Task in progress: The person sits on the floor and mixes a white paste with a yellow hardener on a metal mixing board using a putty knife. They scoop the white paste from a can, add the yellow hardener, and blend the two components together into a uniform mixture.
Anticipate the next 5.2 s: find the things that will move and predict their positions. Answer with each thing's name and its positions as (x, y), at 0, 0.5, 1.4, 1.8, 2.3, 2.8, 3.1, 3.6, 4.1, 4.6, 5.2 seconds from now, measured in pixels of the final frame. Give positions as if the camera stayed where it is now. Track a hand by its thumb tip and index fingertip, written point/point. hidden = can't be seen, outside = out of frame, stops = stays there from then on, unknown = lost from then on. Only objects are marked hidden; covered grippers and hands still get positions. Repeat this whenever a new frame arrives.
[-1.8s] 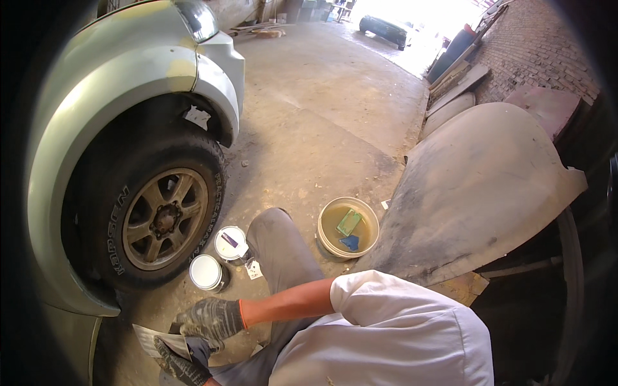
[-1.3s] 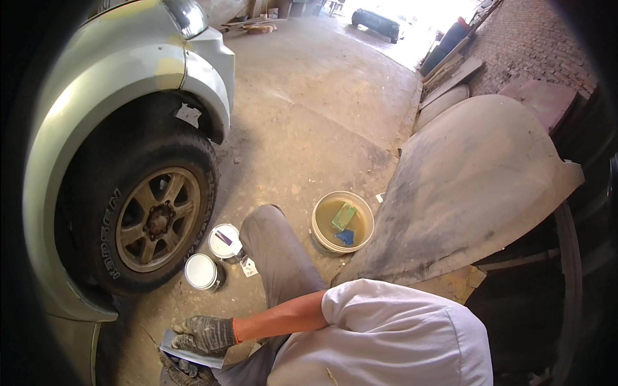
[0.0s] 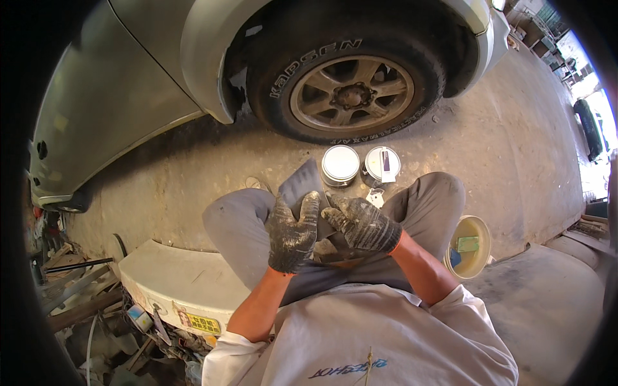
metal mixing board: (302, 187) (299, 197) (331, 215) (310, 218) (305, 194) (294, 200) (288, 193) (272, 182) (302, 185) (255, 170) (310, 171)
wide metal putty knife: (326, 210) (325, 186) (326, 186) (354, 165) (326, 183) (325, 196) (325, 168) (313, 220) (338, 176) (331, 207) (390, 162)
left hand: (308, 198)/(299, 190) (308, 203)/(302, 194) (337, 223)/(331, 208) (314, 221)/(306, 210) (298, 216)/(304, 203) (285, 190)/(281, 179) (289, 195)/(277, 179) (278, 203)/(279, 181) (309, 206)/(305, 194) (261, 182)/(261, 178) (304, 157)/(308, 167)
right hand: (337, 233)/(326, 209) (326, 210)/(323, 181) (352, 194)/(332, 196) (365, 160)/(346, 158) (326, 200)/(328, 176) (327, 198)/(332, 184) (317, 181)/(327, 165) (324, 228)/(318, 219) (336, 187)/(349, 164) (343, 206)/(330, 190) (395, 159)/(395, 152)

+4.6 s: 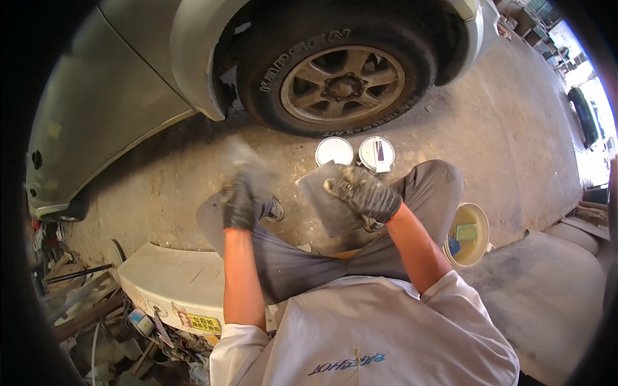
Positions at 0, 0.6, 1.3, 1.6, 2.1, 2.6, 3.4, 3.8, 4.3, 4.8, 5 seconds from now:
metal mixing board: (247, 164) (303, 164) (316, 172) (295, 184) (297, 174) (296, 174) (292, 177) (288, 182) (322, 189) (329, 187) (306, 177)
wide metal putty knife: (325, 198) (383, 152) (366, 139) (345, 151) hidden hidden (334, 170) (347, 154) (354, 127) (363, 114) (360, 116)
round white can lid: (334, 152) (334, 152) (322, 146) (290, 149) (299, 144) (301, 142) (294, 145) (284, 151) (321, 157) (337, 156) (337, 156)
left hand: (254, 176)/(253, 172) (297, 150)/(301, 160) (312, 161)/(313, 170) (289, 165)/(295, 171) (300, 163)/(305, 168) (300, 163)/(305, 169) (295, 169)/(301, 171) (284, 171)/(293, 175) (314, 178)/(311, 184) (322, 176)/(318, 183) (320, 165)/(309, 167)
right hand: (338, 196)/(323, 181) (389, 148)/(389, 141) (371, 139)/(373, 136) (342, 149)/(349, 152) (329, 180)/(330, 178) (335, 178)/(336, 179) (340, 165)/(338, 165) (345, 150)/(342, 151) (370, 130)/(362, 124) (395, 131)/(389, 118) (393, 139)/(390, 121)

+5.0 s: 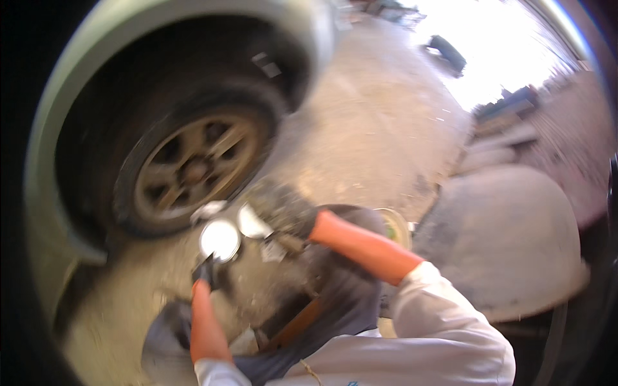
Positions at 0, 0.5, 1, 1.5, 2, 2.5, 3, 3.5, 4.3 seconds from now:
metal mixing board: (208, 269) (180, 253) (201, 279) (202, 305) (207, 298) (202, 288) (198, 271) (186, 283) (193, 282)
wide metal putty knife: (218, 207) (225, 226) (243, 271) (248, 297) (228, 266) (206, 248) (220, 235) (232, 256) (228, 215)
left hand: (212, 252)/(205, 257) (161, 247)/(157, 240) (178, 285)/(183, 275) (181, 309)/(188, 302) (185, 310)/(185, 299) (182, 309)/(172, 297) (185, 300)/(167, 279) (163, 302)/(160, 288) (163, 298)/(158, 279)
right hand: (262, 213)/(250, 196) (267, 237)/(251, 210) (272, 262)/(247, 252) (274, 279)/(240, 283) (257, 291)/(229, 249) (255, 258)/(230, 235) (261, 244)/(248, 222) (263, 261)/(239, 248) (249, 231)/(239, 208)

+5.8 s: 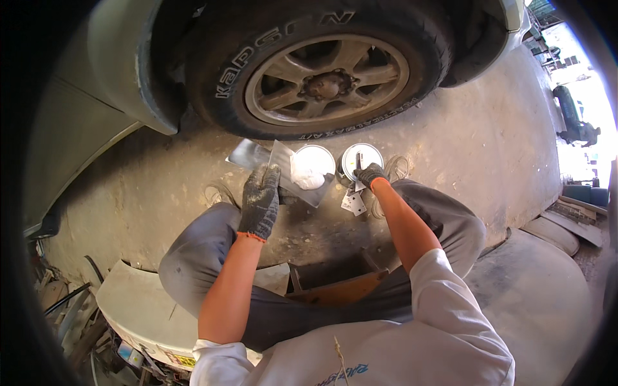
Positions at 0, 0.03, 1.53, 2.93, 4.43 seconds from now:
metal mixing board: (298, 175) (300, 174) (292, 156) (299, 164) (312, 170)
wide metal putty knife: (248, 155) (249, 156) (229, 149) (239, 149) (254, 148)
white and purple hardener tube: (358, 169) (359, 169) (347, 245) (334, 250) (315, 251)
left hand: (273, 172)/(274, 171) (273, 171)/(275, 170) (261, 154)/(271, 152) (273, 158)/(281, 154) (288, 161)/(291, 161)
right hand: (354, 170)/(367, 171) (354, 169)/(366, 171) (363, 230)/(350, 216) (351, 218)/(346, 204) (349, 209)/(349, 196)

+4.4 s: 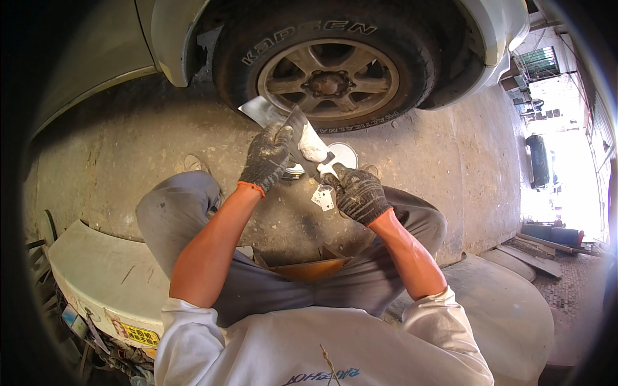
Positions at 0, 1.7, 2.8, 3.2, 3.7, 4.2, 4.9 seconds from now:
metal mixing board: (305, 144) (288, 131) (359, 218) (301, 193) (285, 175) (292, 180) (309, 210)
wide metal putty knife: (261, 113) (237, 111) (329, 151) (373, 172) (337, 211) (329, 203) (370, 159)
white and purple hardener tube: (328, 169) (351, 169) (401, 187) (428, 199) stops
left hand: (288, 130)/(287, 133) (266, 118)/(269, 121) (334, 205)/(340, 189) (266, 191)/(271, 187) (254, 188)/(256, 179) (278, 201)/(271, 187) (278, 228)/(291, 203)
right hand: (333, 182)/(333, 172) (344, 169)/(341, 169) (351, 185)/(351, 162) (382, 177)/(382, 162) (349, 212)/(352, 209) (340, 206)/(346, 199) (378, 172)/(375, 167)

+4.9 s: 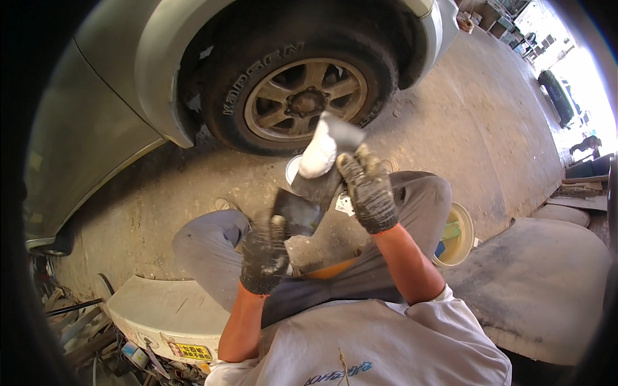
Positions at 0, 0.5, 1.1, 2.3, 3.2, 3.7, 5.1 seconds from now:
metal mixing board: (296, 212) (280, 201) (281, 188) (276, 198) (277, 174) (271, 180) (272, 177)
wide metal putty knife: (329, 154) (311, 182) (302, 177) (330, 130) (305, 187) (315, 155) (304, 162)
left hand: (276, 233)/(277, 210) (250, 212)/(242, 200) (260, 203)/(254, 191) (260, 209)/(258, 203) (257, 202)/(255, 178) (240, 192)/(234, 178) (250, 204)/(241, 179)
right hand: (338, 162)/(338, 159) (336, 194)/(327, 181) (338, 193)/(316, 173) (341, 135)/(342, 135) (341, 198)/(316, 180) (357, 166)/(339, 149) (347, 187)/(323, 162)

